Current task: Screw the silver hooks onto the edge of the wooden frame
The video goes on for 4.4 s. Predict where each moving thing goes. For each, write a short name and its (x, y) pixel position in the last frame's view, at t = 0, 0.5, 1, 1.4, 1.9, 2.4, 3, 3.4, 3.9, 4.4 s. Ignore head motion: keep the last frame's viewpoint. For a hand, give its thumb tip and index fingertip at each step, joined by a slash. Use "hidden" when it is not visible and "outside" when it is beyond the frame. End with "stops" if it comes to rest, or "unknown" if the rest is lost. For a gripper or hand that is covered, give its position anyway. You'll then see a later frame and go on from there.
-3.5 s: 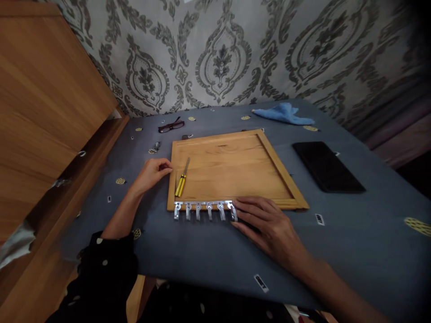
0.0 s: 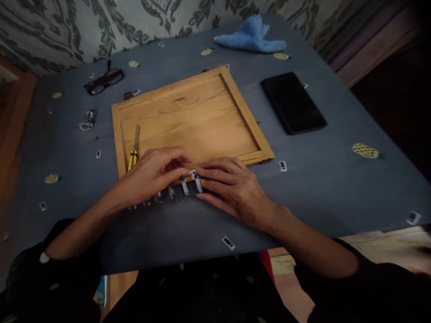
left hand: (190, 172)/(192, 168) (200, 198)/(197, 165) (205, 198)/(196, 160) (200, 190)/(194, 160) (201, 191)/(194, 162) (202, 190)/(193, 164) stops
right hand: (199, 193)/(197, 185) (198, 195)/(196, 185) (198, 198)/(196, 187) (200, 194)/(195, 187) (204, 181)/(194, 178) (197, 178)/(192, 178) (196, 177)/(189, 178) (196, 181)/(188, 179) (195, 181)/(190, 179) (196, 174)/(193, 177)

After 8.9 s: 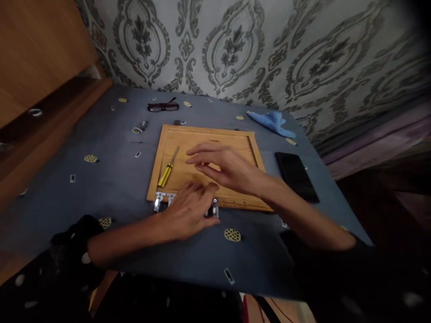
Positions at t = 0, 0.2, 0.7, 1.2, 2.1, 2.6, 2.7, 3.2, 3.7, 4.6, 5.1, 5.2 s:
yellow and black screwdriver: (168, 168) (168, 170) (256, 127) (274, 185) (259, 188) (258, 188) (258, 189) (258, 189) (254, 187) (239, 180) stops
right hand: (198, 167)/(186, 167) (183, 163)/(167, 165) (229, 146)/(233, 149) (248, 188)/(246, 193) (233, 192)/(232, 195) (232, 192)/(231, 195) (232, 192)/(230, 195) (229, 193)/(229, 196) (225, 193)/(227, 194) (222, 193)/(226, 183) (225, 187)/(227, 183) (223, 188)/(227, 184)

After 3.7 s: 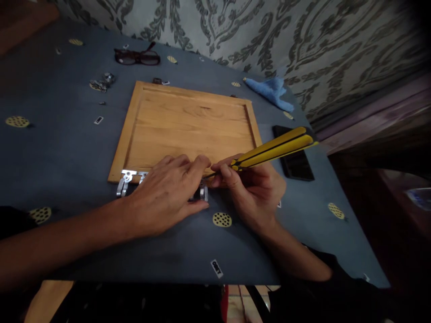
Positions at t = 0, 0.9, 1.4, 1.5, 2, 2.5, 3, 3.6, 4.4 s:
yellow and black screwdriver: (259, 155) (242, 143) (242, 143) (243, 143) (250, 149) (252, 148) (224, 136) (238, 140) (250, 142)
right hand: (217, 166)/(219, 168) (214, 163)/(220, 150) (219, 152)/(222, 149) (216, 153)/(221, 150) (233, 155)/(232, 146) (243, 152)/(237, 136) (216, 139)/(211, 126) (225, 146)/(223, 136) (229, 142)/(244, 149)

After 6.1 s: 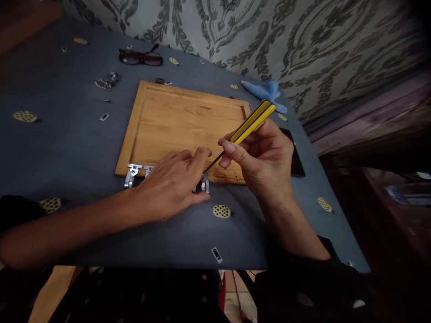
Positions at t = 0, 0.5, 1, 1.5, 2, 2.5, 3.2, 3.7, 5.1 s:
yellow and black screwdriver: (241, 134) (241, 133) (250, 125) (241, 130) (242, 136) (237, 131) stops
right hand: (219, 146)/(236, 140) (222, 143)/(229, 138) (237, 133)/(234, 125) (229, 138)/(226, 132) (224, 145)/(231, 139) (223, 138)/(222, 130) (224, 139)/(223, 132) (219, 145)/(221, 143) (225, 139)/(226, 139)

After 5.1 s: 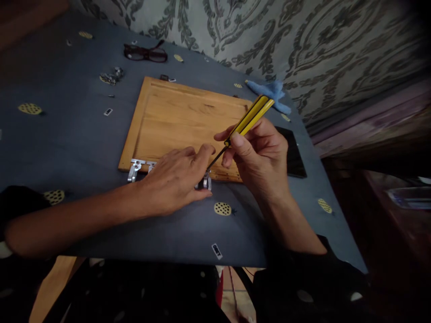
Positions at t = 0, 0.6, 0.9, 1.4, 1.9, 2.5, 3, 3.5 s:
yellow and black screwdriver: (242, 129) (234, 124) (236, 125) (242, 128) (250, 126) (248, 132) (248, 141) (248, 137)
right hand: (230, 135)/(231, 136) (223, 128)/(236, 133) (237, 124)/(227, 121) (229, 133)/(237, 133) (241, 124)/(238, 120) (235, 132)/(234, 133) (223, 148)/(232, 147) (233, 141)/(232, 133)

